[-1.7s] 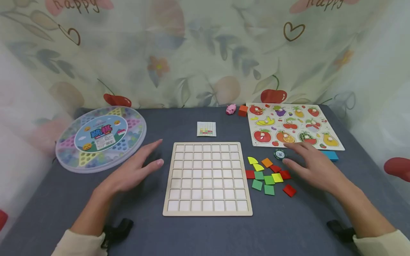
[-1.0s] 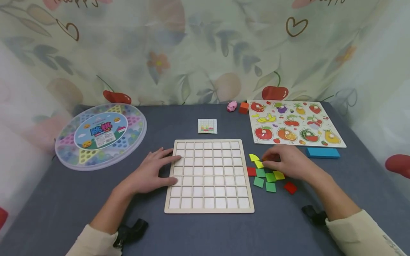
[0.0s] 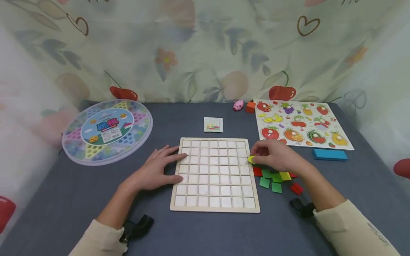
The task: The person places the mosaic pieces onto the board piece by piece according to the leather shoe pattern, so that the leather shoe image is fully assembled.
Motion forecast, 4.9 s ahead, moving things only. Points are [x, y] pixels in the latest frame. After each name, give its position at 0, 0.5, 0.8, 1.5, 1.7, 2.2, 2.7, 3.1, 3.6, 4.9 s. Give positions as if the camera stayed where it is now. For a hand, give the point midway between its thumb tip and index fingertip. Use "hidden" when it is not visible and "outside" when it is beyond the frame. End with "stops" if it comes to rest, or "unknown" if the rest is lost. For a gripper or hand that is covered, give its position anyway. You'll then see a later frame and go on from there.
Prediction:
yellow quarter-circle tile: [252, 159] [217, 157] [202, 162] [194, 169] stops
yellow quarter-circle tile: [259, 158] [259, 158] [259, 158] [259, 158] [259, 158] [259, 158] [258, 157] [254, 153] [217, 163] [213, 169]
right hand: [249, 158] [215, 154] [203, 159] [194, 166] [195, 165] [226, 152] [254, 157] [249, 152] [215, 160] [243, 159]

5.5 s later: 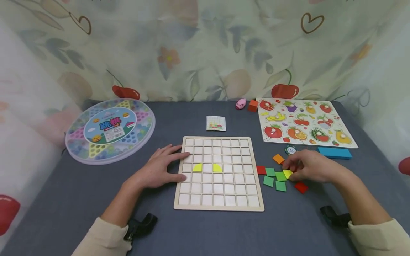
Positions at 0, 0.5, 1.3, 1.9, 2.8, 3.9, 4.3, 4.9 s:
yellow square tile: [288, 174] [280, 166] [209, 176] stops
orange square tile: [279, 159] [279, 159] [279, 159] [279, 159] [277, 158] [208, 166] [196, 177] [197, 176]
right hand: [282, 173] [272, 166] [208, 171] [208, 173] [272, 156] [206, 162] [195, 173] [204, 170]

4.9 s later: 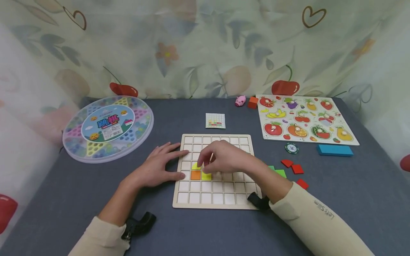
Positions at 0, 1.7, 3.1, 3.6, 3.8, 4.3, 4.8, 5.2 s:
green square tile: hidden [256, 168] [194, 187] stops
red square tile: [261, 168] [261, 168] [261, 168] [261, 168] [261, 168] [261, 168] [257, 161] [228, 169]
right hand: [203, 168] [249, 169] [194, 183] [223, 167] [241, 162] [257, 167] [253, 161] [226, 166]

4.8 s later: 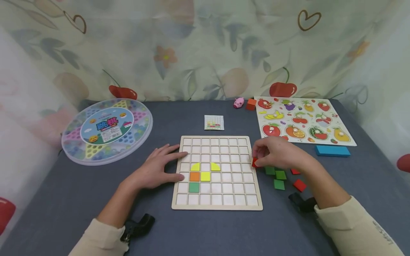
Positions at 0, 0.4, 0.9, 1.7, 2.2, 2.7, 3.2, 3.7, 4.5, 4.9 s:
red square tile: [256, 162] [227, 170] [205, 186] stops
red square tile: [300, 186] [300, 186] [300, 186] [300, 186] [300, 186] [298, 186] [299, 186] [260, 169] [216, 188] [216, 187]
right hand: [252, 161] [225, 167] [203, 181] [212, 178] [255, 168] [289, 180] [294, 184] [254, 168] [214, 184] [216, 183]

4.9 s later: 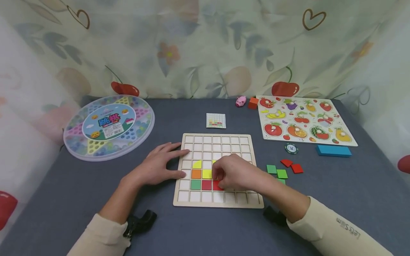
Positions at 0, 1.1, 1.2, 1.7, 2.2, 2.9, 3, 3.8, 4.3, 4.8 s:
lime green square tile: [282, 174] [282, 173] [281, 173] [280, 166] [238, 177] [229, 185] stops
green square tile: [281, 181] [281, 181] [281, 181] [281, 181] [281, 181] hidden hidden hidden [279, 183] [268, 179]
right hand: [217, 181] [275, 169] [277, 171] [274, 165] [235, 174] [227, 181] [227, 182] [246, 176] [271, 181] [263, 177]

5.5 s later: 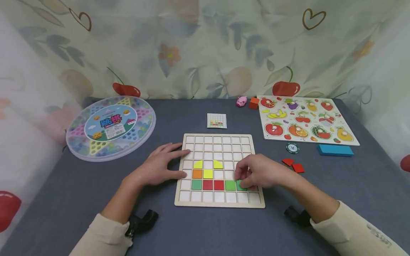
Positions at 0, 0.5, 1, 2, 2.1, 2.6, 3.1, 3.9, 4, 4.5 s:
green square tile: hidden hidden hidden [254, 163] [248, 163] [221, 174] stops
right hand: [238, 182] [238, 181] [257, 168] [250, 160] [244, 159] [219, 169] [217, 172] [242, 165] [253, 164] [291, 164]

